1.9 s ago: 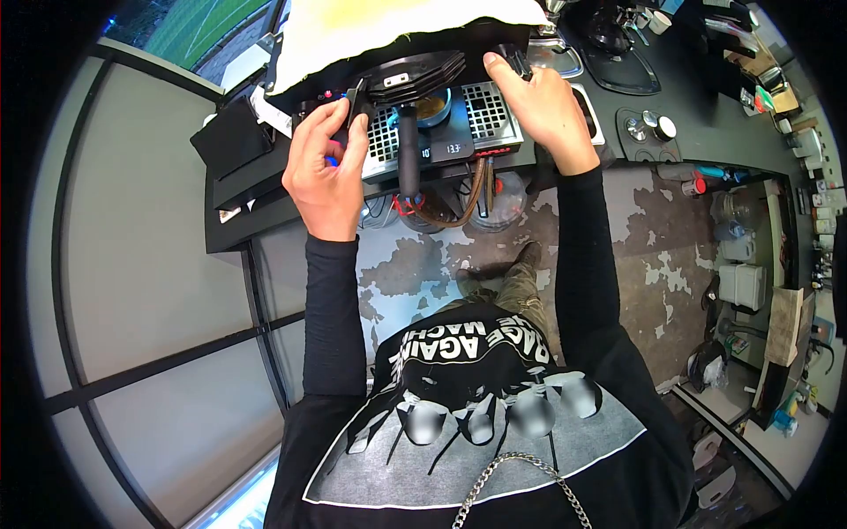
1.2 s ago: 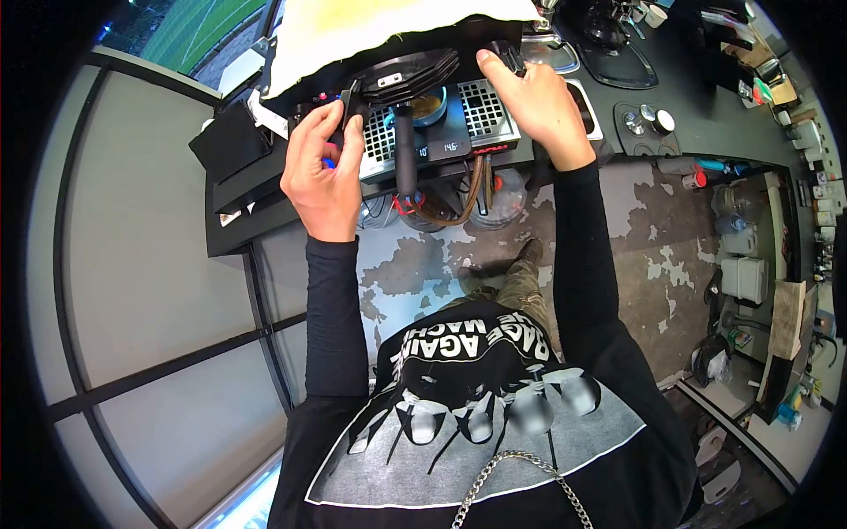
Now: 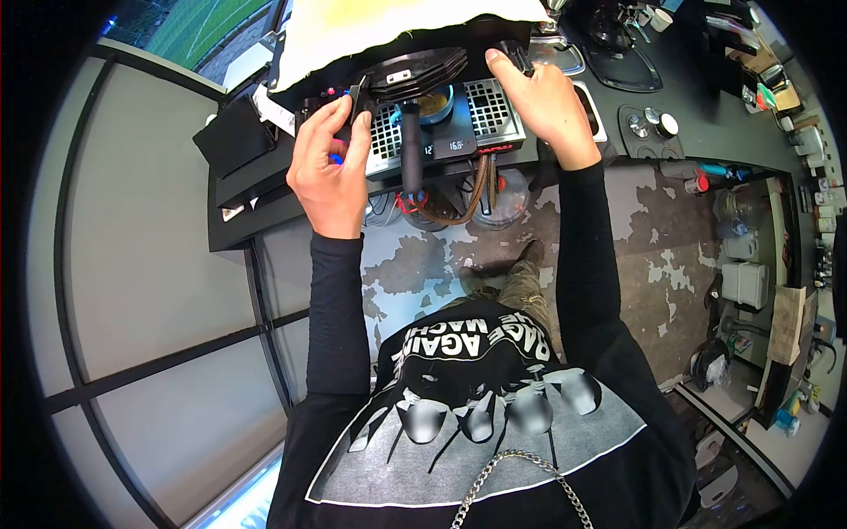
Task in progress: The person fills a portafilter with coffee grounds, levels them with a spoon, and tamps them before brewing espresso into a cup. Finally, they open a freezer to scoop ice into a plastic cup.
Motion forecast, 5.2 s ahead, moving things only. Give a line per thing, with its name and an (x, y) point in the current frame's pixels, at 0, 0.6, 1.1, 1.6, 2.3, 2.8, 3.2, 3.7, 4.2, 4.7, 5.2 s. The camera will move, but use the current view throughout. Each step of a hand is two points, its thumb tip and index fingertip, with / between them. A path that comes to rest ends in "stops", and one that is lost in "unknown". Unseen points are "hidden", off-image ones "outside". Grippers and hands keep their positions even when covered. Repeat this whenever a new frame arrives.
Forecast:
black espresso machine brew lever: (359, 99) (360, 99) (456, 76) (454, 78) (454, 78) (454, 78) (454, 78) hidden hidden hidden hidden
blue espresso cup: (433, 103) (433, 103) (433, 103) (433, 103) (426, 112) (432, 119) (436, 124) (439, 175) (633, 219) (724, 112) (698, 88)
black digital coffee scale: (449, 132) (449, 132) (449, 132) (449, 132) (446, 135) (447, 128) (477, 157) (701, 268) (754, 205) (754, 131) (746, 115)
left hand: (366, 117)/(348, 98) (366, 118)/(347, 97) (436, 125)/(421, 68) (389, 159)/(358, 135) (433, 137)/(392, 111) (444, 124)/(421, 111) (448, 127)/(426, 115) (448, 183)/(389, 183) (624, 238)/(590, 208) (724, 133)/(705, 100) (703, 102)/(683, 80)
right hand: (490, 58)/(526, 106) (490, 58)/(526, 104) (491, 55)/(519, 97) (458, 178)/(502, 153) (423, 174)/(491, 122) (439, 148)/(467, 112) (476, 214)/(518, 141) (673, 308)/(715, 272) (738, 223)/(763, 216) (747, 146)/(765, 141) (741, 131)/(756, 121)

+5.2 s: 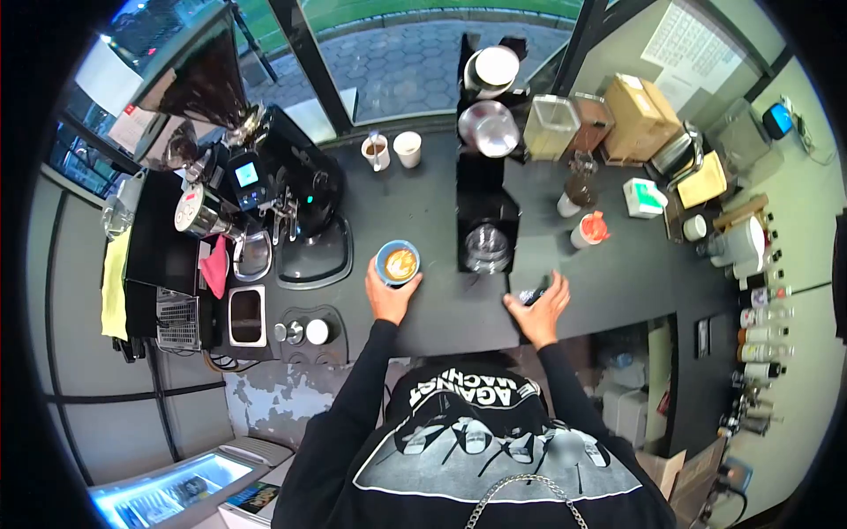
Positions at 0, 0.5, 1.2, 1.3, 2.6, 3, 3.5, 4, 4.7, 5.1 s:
clear plastic cup: (491, 131) (491, 129) (453, 333) (460, 344) outside outside outside outside outside outside
white chest freezer lid: hidden (289, 501) (289, 501) (289, 501) (289, 501) outside outside outside outside outside
left hand: (417, 277)/(375, 257) (445, 303)/(397, 295) (476, 366)/(441, 311) (475, 376)/(447, 321) outside outside outside outside outside outside
right hand: (512, 299)/(558, 272) (507, 163)/(514, 109) (455, 387)/(461, 330) (455, 393)/(462, 341) outside outside outside outside outside outside

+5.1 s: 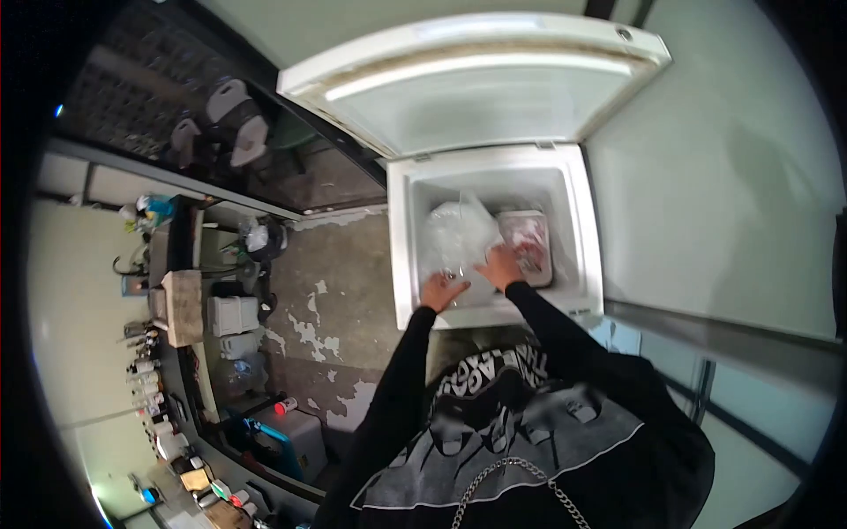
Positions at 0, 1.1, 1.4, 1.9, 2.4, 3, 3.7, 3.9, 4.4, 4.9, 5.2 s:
clear plastic cup: (447, 282) (428, 278) (418, 298) (382, 285) (369, 309) (395, 365) (411, 265) (438, 257) (404, 255) (379, 273) (355, 324)
clear plastic ice scoop: (482, 238) (454, 262) (475, 244) (462, 266) (458, 257) (450, 255) (486, 270) (472, 263) (439, 272) (497, 243) (495, 215)
left hand: (469, 286)/(451, 281) (432, 326)/(424, 300) (417, 326)/(420, 297) (394, 310)/(394, 279) (393, 328)/(373, 296) (424, 369)/(386, 349) (422, 283)/(396, 248) (450, 274)/(429, 231) (426, 276)/(399, 230) (413, 282)/(370, 251) (386, 326)/(336, 309)
right hand: (476, 264)/(490, 255) (473, 261)/(483, 251) (494, 245)/(489, 224) (463, 279)/(480, 260) (456, 265)/(459, 266) (459, 250)/(456, 251) (514, 281)/(498, 268) (495, 275)/(507, 279) (462, 287)/(472, 244) (525, 268)/(524, 244) (489, 242)/(513, 223)

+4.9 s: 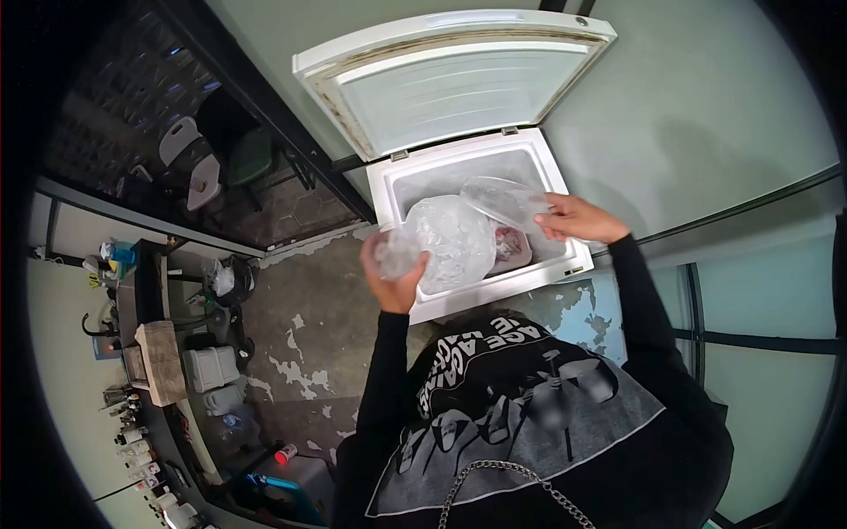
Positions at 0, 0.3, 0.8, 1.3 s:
clear plastic cup: (394, 254) (379, 311) (399, 405) (378, 385)
clear plastic ice scoop: (503, 204) (475, 200) (419, 275) (454, 247)
left hand: (430, 257)/(382, 233) (412, 306)/(356, 299) (417, 386)/(377, 405) (400, 367)/(353, 383)
right hand: (535, 218)/(524, 202) (475, 226)/(493, 205) (462, 270)/(446, 235) (496, 242)/(469, 217)

